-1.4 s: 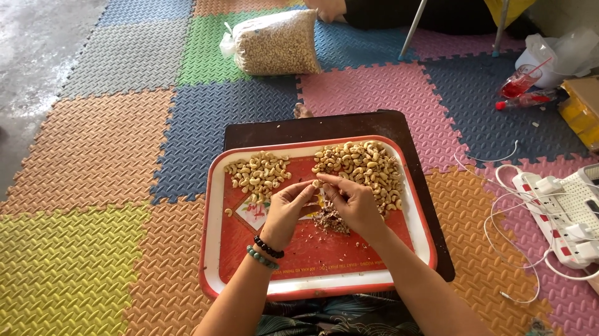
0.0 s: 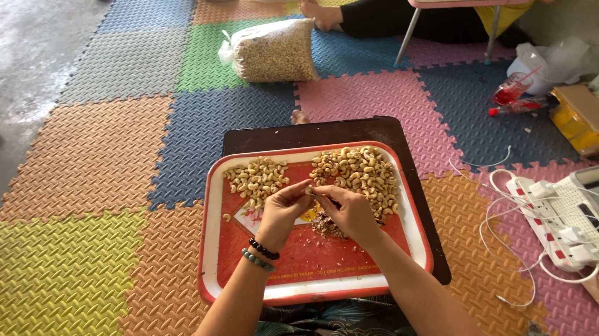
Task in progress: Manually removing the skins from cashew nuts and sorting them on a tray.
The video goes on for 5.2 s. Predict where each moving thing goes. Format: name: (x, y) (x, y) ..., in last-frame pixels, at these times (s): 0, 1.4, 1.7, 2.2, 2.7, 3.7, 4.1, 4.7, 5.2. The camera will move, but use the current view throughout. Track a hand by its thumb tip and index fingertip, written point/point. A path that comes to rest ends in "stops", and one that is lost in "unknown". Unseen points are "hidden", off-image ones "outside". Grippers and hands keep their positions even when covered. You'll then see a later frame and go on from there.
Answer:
small black peeling knife: (333, 203) (337, 200) (337, 200) (338, 201) (340, 199) (336, 203) (339, 201) (335, 201) (364, 180)
cashew nut: (309, 190) (314, 190) (314, 188) (316, 190) (316, 190) (312, 193) (314, 191) (311, 192) (282, 173)
left hand: (309, 197)/(307, 180) (316, 196)/(312, 185) (312, 192)/(314, 186) (316, 195)/(313, 184) (315, 195)/(312, 185) (306, 191)/(311, 188) (307, 188)/(314, 188) (303, 190)/(312, 189) (278, 178)/(281, 172)
right hand: (317, 197)/(312, 191) (322, 193)/(316, 183) (321, 193)/(315, 187) (321, 193)/(317, 188) (322, 190)/(317, 184) (317, 197)/(311, 189) (320, 194)/(314, 187) (317, 195)/(312, 187) (347, 183)/(345, 159)

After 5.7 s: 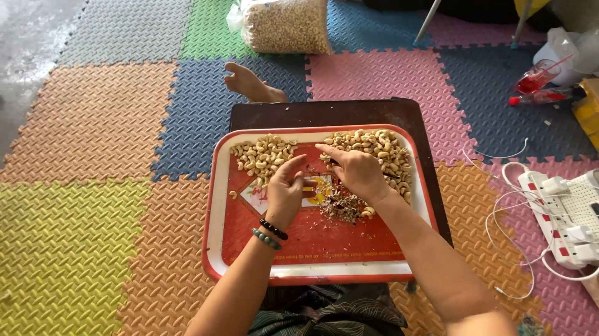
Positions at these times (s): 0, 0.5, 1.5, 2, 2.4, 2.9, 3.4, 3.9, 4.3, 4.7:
small black peeling knife: (333, 162) (336, 168) (341, 178) (341, 180) (345, 176) (346, 179) (345, 178) (347, 175) (342, 179) (340, 180)
left hand: (297, 172)/(301, 155) (313, 178)/(316, 165) (316, 172)/(316, 162) (319, 173)/(316, 164) (321, 173)/(318, 164) (321, 176)/(319, 169) (322, 174)/(319, 168) (321, 173)/(319, 167) stops
right hand: (335, 169)/(323, 145) (323, 176)/(320, 144) (323, 174)/(316, 161) (322, 172)/(317, 163) (327, 170)/(321, 163) (326, 170)/(320, 165) (325, 170)/(319, 163) (328, 168)/(323, 161) (324, 177)/(320, 162) (323, 177)/(318, 164)

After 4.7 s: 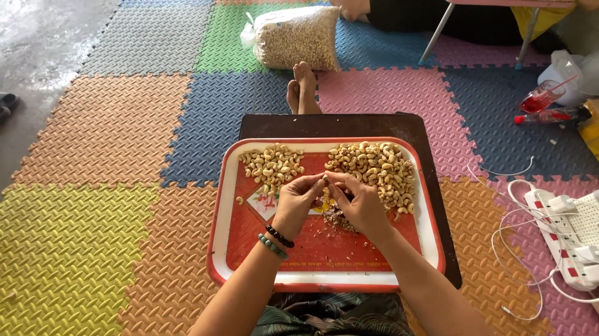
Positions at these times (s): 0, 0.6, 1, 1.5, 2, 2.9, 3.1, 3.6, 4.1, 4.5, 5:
small black peeling knife: (346, 191) (347, 192) (348, 192) (349, 191) (349, 192) (351, 191) (374, 174) (360, 179) (348, 184) (356, 185) (362, 185)
cashew nut: (325, 177) (328, 179) (324, 176) (323, 176) (323, 176) (323, 178) (309, 169) hidden hidden hidden hidden
left hand: (323, 182)/(323, 176) (326, 182)/(326, 178) (322, 182)/(322, 175) (321, 179)/(323, 174) (320, 181)/(322, 176) (322, 182)/(323, 176) (308, 171)/(309, 168) (324, 198)/(328, 177) (326, 190)/(329, 176) (326, 188)/(330, 182) (329, 187)/(333, 182)
right hand: (329, 187)/(324, 175) (332, 183)/(327, 175) (332, 187)/(327, 177) (334, 186)/(327, 176) (332, 186)/(324, 178) (335, 186)/(326, 180) (358, 164)/(363, 141) (342, 177)/(342, 151) (331, 189)/(333, 157) (330, 192)/(339, 156) (336, 187)/(345, 156)

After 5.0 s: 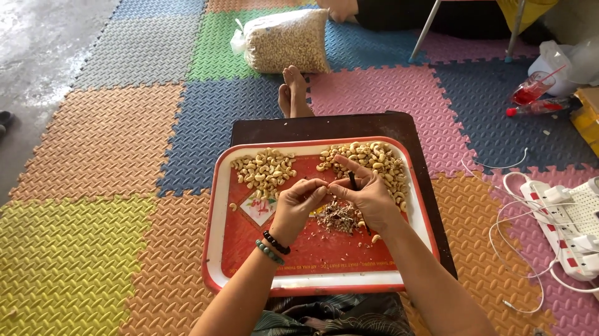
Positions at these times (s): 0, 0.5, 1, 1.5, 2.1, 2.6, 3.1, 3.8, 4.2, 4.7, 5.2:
small black peeling knife: (354, 184) (353, 184) (355, 179) (350, 183) (355, 182) (354, 183) (351, 181) (340, 189) stops
cashew nut: (328, 187) (324, 185) (321, 184) (322, 184) (324, 186) (326, 189) (316, 180) (316, 176) (317, 177) (318, 179) (315, 181)
left hand: (322, 188)/(325, 182) (321, 188)/(321, 182) (312, 184)/(317, 180) (315, 184)/(318, 180) (318, 188)/(320, 182) (319, 188)/(323, 186) (309, 179)/(314, 180) (311, 181)/(314, 175) (312, 181)/(314, 176) (312, 182)/(314, 176) (307, 181)/(313, 177)
right hand: (328, 187)/(336, 156) (326, 189)/(336, 154) (331, 178)/(341, 149) (324, 192)/(333, 153) (322, 190)/(333, 158) (327, 188)/(333, 161) (334, 175)/(342, 147) (323, 186)/(317, 174) (322, 185)/(315, 175) (327, 186)/(321, 174) (325, 190)/(317, 185)

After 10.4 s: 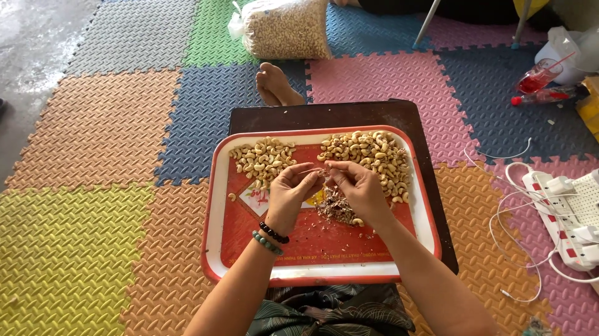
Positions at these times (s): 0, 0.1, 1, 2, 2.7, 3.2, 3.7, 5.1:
right hand: (331, 172)/(325, 168) (331, 174)/(324, 162) (322, 182)/(316, 168) (327, 181)/(320, 177) (325, 181)/(318, 169) (322, 180)/(316, 173) (322, 182)/(316, 170) (322, 176)/(316, 169)

